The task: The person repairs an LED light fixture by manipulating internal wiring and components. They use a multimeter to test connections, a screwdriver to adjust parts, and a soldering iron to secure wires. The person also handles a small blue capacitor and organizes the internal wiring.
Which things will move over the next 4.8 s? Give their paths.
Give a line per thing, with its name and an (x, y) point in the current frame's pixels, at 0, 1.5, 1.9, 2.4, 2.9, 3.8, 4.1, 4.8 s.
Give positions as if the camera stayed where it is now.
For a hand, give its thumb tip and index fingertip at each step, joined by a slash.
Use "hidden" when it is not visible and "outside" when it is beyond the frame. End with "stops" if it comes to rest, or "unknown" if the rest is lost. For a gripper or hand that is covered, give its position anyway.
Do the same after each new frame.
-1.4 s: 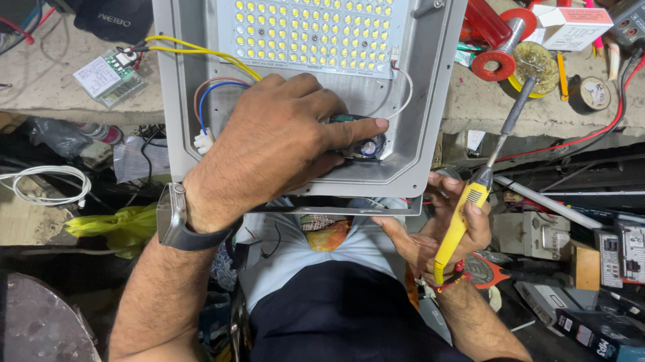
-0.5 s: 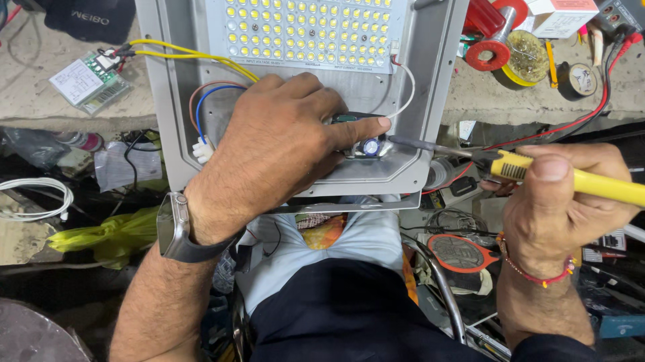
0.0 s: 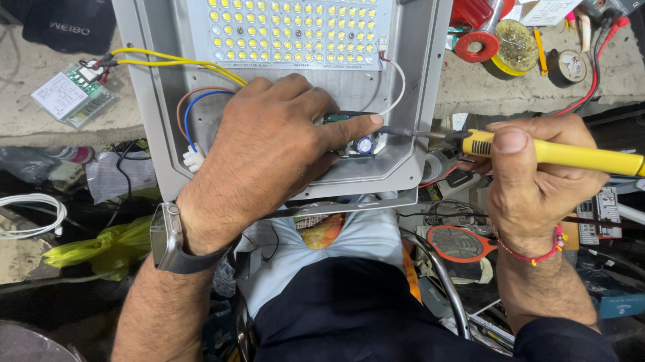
yellow soldering iron: (489, 145) (495, 125) (502, 120) (522, 136) (550, 157) (454, 173) (460, 174) (460, 172)
left hand: (339, 157)/(374, 122) (345, 152)/(376, 122) (341, 161)/(375, 124) (336, 158)/(374, 122) (328, 167)/(380, 126) (335, 171)/(383, 122) (334, 173)/(382, 127) (340, 163)/(384, 124)
right hand: (513, 132)/(509, 138) (465, 122)/(476, 118) (465, 108)/(473, 113) (545, 115)/(526, 132) (601, 161)/(564, 161) (369, 200)/(469, 183) (374, 202)/(476, 183) (373, 205)/(474, 182)

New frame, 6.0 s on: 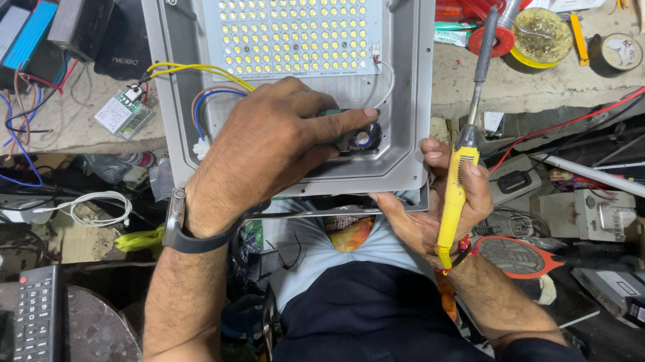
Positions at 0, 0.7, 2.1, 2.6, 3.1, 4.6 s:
yellow soldering iron: (465, 161) (465, 160) outside outside (629, 144) (629, 144)
left hand: (332, 157)/(372, 113) (334, 154)/(370, 112) (344, 161)/(378, 125) (339, 164)/(372, 128) (330, 169)/(366, 132) (345, 181)/(374, 140)
right hand: (376, 197)/(470, 171) (377, 194)/(470, 167) outside outside (570, 189)/(551, 189) (488, 148)/(469, 146)

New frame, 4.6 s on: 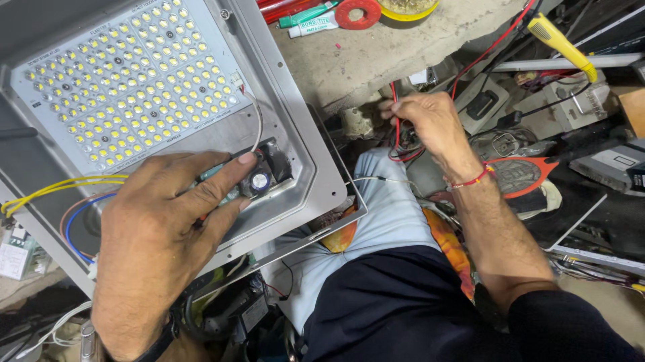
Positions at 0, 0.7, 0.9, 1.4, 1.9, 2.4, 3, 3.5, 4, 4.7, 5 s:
red and grey multimeter probe: hidden hidden hidden (378, 120) (440, 155) (324, 137) (314, 153) (311, 153) (310, 168) (305, 213) (307, 172)
left hand: (245, 209)/(249, 160) (230, 212)/(237, 164) (237, 210)/(243, 163) (225, 208)/(227, 163) (223, 206)/(231, 164) (226, 213)/(229, 165) (228, 209)/(231, 164) stops
right hand: (397, 103)/(383, 108) (352, 92)/(350, 78) (347, 92)/(349, 80) (384, 139)/(381, 98) (431, 181)/(414, 144) (298, 133)/(308, 132) (283, 154)/(293, 151) (278, 158)/(283, 150) (293, 182)/(290, 174) (299, 204)/(266, 196) (298, 186)/(293, 171)

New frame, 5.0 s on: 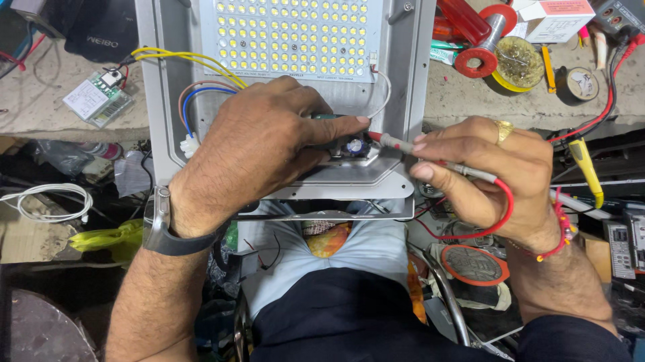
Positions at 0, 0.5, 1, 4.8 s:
red and grey multimeter probe: (433, 158) (423, 175) (431, 239) hidden
left hand: (331, 156)/(364, 119) (327, 158)/(364, 120) (328, 159)/(360, 124) (352, 124)/(367, 105)
right hand: (415, 166)/(421, 151) (410, 181)/(424, 166) (433, 255)/(434, 240) outside

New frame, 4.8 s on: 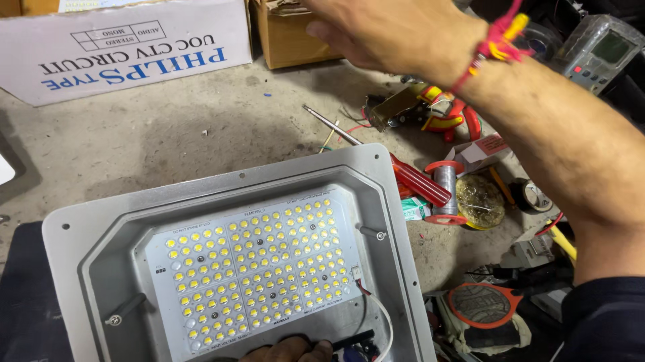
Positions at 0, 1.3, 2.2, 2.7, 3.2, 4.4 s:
red-handled screwdriver: (408, 176) (408, 176) (500, 208) (589, 239) (507, 167) (393, 128)
long red-handled screwdriver: (405, 191) (405, 191) (405, 191) (405, 191) (405, 191) (414, 131)
left hand: (353, 359)/(362, 340) outside outside outside outside outside
right hand: (331, 40)/(323, 13) (445, 200)/(445, 195) unknown

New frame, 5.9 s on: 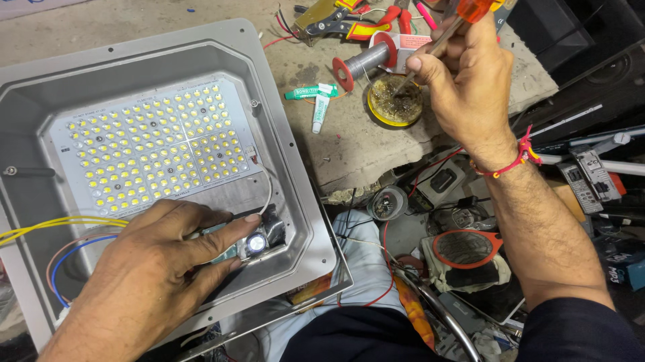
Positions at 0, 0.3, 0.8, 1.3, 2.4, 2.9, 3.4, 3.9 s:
long red-handled screwdriver: (456, 24) (497, 30) (451, 134) (446, 139) (424, 167) (419, 141) (377, 203) (329, 205)
left hand: (229, 272)/(257, 222) (231, 270)/(253, 222) (232, 265)/(255, 218) (232, 266)/(257, 217) (235, 265)/(257, 215) (242, 260)/(260, 214) (240, 264)/(262, 223) (239, 265)/(255, 220)
right hand: (416, 56)/(442, 17) (443, 62)/(474, 39) (395, 139)/(417, 134) (391, 140)/(414, 133) (370, 156)/(393, 147) (370, 142)/(388, 132) (332, 206)/(346, 187) (298, 202)/(312, 187)

